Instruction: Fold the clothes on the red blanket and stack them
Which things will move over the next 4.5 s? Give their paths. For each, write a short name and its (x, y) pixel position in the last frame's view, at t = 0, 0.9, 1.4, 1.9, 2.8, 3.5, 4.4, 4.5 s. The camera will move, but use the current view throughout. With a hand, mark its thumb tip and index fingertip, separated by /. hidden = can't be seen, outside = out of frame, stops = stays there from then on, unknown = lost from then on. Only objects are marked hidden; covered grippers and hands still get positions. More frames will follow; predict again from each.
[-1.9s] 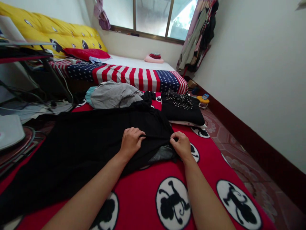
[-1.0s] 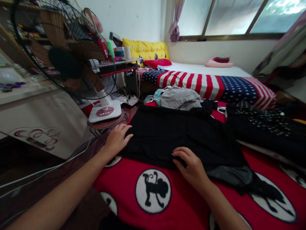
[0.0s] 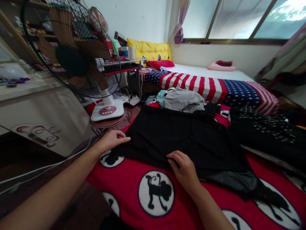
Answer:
black long-sleeved garment: (182, 142) (180, 142) (181, 142) (181, 142) (175, 140) (173, 139) stops
left hand: (130, 138)/(124, 139) (131, 126)/(126, 124) (129, 141)/(137, 125) (135, 133)/(135, 119) (165, 149)/(168, 137) (171, 156)/(175, 142) (139, 155)/(154, 148) (138, 151)/(153, 147)
right hand: (171, 159)/(167, 158) (194, 147)/(199, 140) (178, 162)/(176, 162) (170, 140)/(171, 132) (169, 156)/(175, 139) (173, 161)/(180, 145) (258, 193)/(238, 169) (259, 194)/(239, 171)

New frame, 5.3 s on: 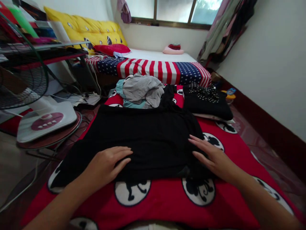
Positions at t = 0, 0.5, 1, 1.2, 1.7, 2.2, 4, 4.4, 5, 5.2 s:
black long-sleeved garment: (141, 144) (138, 142) (140, 142) (139, 141) (135, 145) (134, 145) (136, 152) (141, 149) stops
left hand: (130, 160)/(133, 152) (147, 154)/(153, 140) stops
right hand: (194, 152)/(187, 140) (195, 124)/(196, 118) (178, 104)/(177, 105) (171, 92)/(172, 93) (175, 87)/(175, 89) (199, 124)/(204, 123) (188, 118)/(191, 125) (193, 117)/(190, 117) (175, 132)/(171, 130) (179, 125)/(176, 123)

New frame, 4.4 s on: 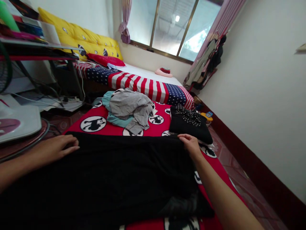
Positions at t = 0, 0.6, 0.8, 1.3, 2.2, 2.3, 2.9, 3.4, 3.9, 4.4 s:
black long-sleeved garment: (120, 176) (120, 179) (119, 180) (118, 180) (124, 178) (122, 178) (125, 178) (121, 181) (124, 178) (121, 182)
left hand: (80, 144)/(75, 147) (74, 152)/(84, 150) (66, 143)/(77, 140) (88, 145)/(96, 141) (45, 143)/(49, 139) (51, 162)/(56, 146) (53, 195)/(65, 163) (45, 202)/(79, 170) (40, 206)/(50, 195) outside/(6, 229)
right hand: (179, 139)/(176, 138) (161, 154)/(157, 151) (165, 148)/(162, 145) (149, 142)/(147, 140) (159, 147)/(159, 138) (158, 148)/(158, 138) (131, 167)/(127, 158) (136, 186)/(125, 196) (142, 178)/(140, 167) (143, 189)/(144, 184)

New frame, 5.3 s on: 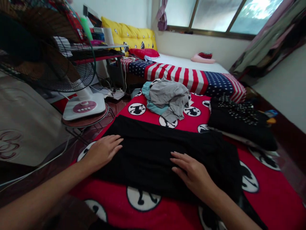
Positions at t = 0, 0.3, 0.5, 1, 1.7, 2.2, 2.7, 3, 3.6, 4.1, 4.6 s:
black long-sleeved garment: (162, 160) (161, 159) (160, 159) (155, 158) (150, 156) (151, 157) (154, 156) (155, 158) (157, 157) (153, 157) (153, 157)
left hand: (123, 147)/(125, 141) (124, 129)/(119, 120) (123, 126)/(123, 120) (157, 142)/(161, 136) (200, 189)/(217, 177) (199, 166)/(191, 136) (138, 147)/(142, 131) (149, 144)/(156, 136) (142, 154)/(146, 148) unknown
right hand: (175, 167)/(170, 158) (191, 152)/(189, 140) (193, 152)/(188, 144) (206, 161)/(200, 156) (234, 165)/(238, 171) outside (224, 147)/(214, 136) (223, 162)/(210, 145) (220, 156)/(215, 152) (215, 152)/(212, 151) (211, 143)/(209, 144)

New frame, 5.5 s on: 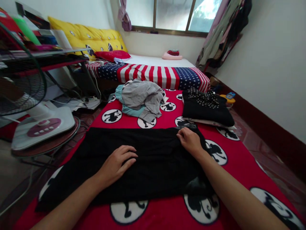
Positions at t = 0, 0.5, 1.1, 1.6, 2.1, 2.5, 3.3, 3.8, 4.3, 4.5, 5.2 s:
black long-sleeved garment: (136, 163) (142, 162) (135, 162) (133, 158) (132, 160) (132, 162) (131, 164) (130, 164) (132, 164) (133, 162) (132, 160)
left hand: (135, 159)/(138, 158) (127, 143)/(123, 129) (127, 133)/(123, 122) (155, 140)/(153, 128) (155, 140)/(153, 128) (154, 137)/(154, 131) (176, 157)/(172, 155) (180, 173)/(187, 170) (180, 180)/(187, 167) (174, 174)/(180, 164) (172, 161)/(174, 153)
right hand: (178, 135)/(179, 137) (155, 143)/(152, 133) (154, 144)/(153, 132) (194, 132)/(192, 128) (194, 133)/(196, 134) (191, 154)/(193, 155) (203, 162)/(205, 165) (203, 162)/(205, 165) (180, 171)/(185, 153) (198, 158)/(196, 152) (198, 134)/(196, 136)

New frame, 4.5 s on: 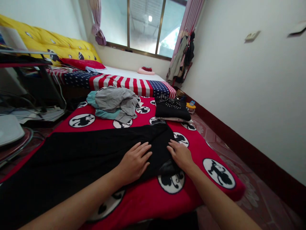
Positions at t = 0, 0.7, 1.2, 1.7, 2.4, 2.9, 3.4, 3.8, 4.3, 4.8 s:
left hand: (149, 161)/(153, 152) (146, 151)/(148, 145) (146, 152)/(147, 145) (144, 152)/(144, 142) (119, 152)/(120, 154) (115, 141)/(119, 131) (115, 149)/(120, 141) (137, 153)/(143, 150) (126, 141)/(128, 134) (104, 149)/(108, 139)
right hand: (167, 146)/(167, 143) (168, 129)/(167, 131) (166, 126)/(166, 123) (149, 135)/(151, 125) (149, 134)/(150, 125) (150, 134)/(153, 125) (155, 138)/(153, 136) (150, 141)/(148, 142) (147, 136)/(148, 127) (158, 142)/(161, 128)

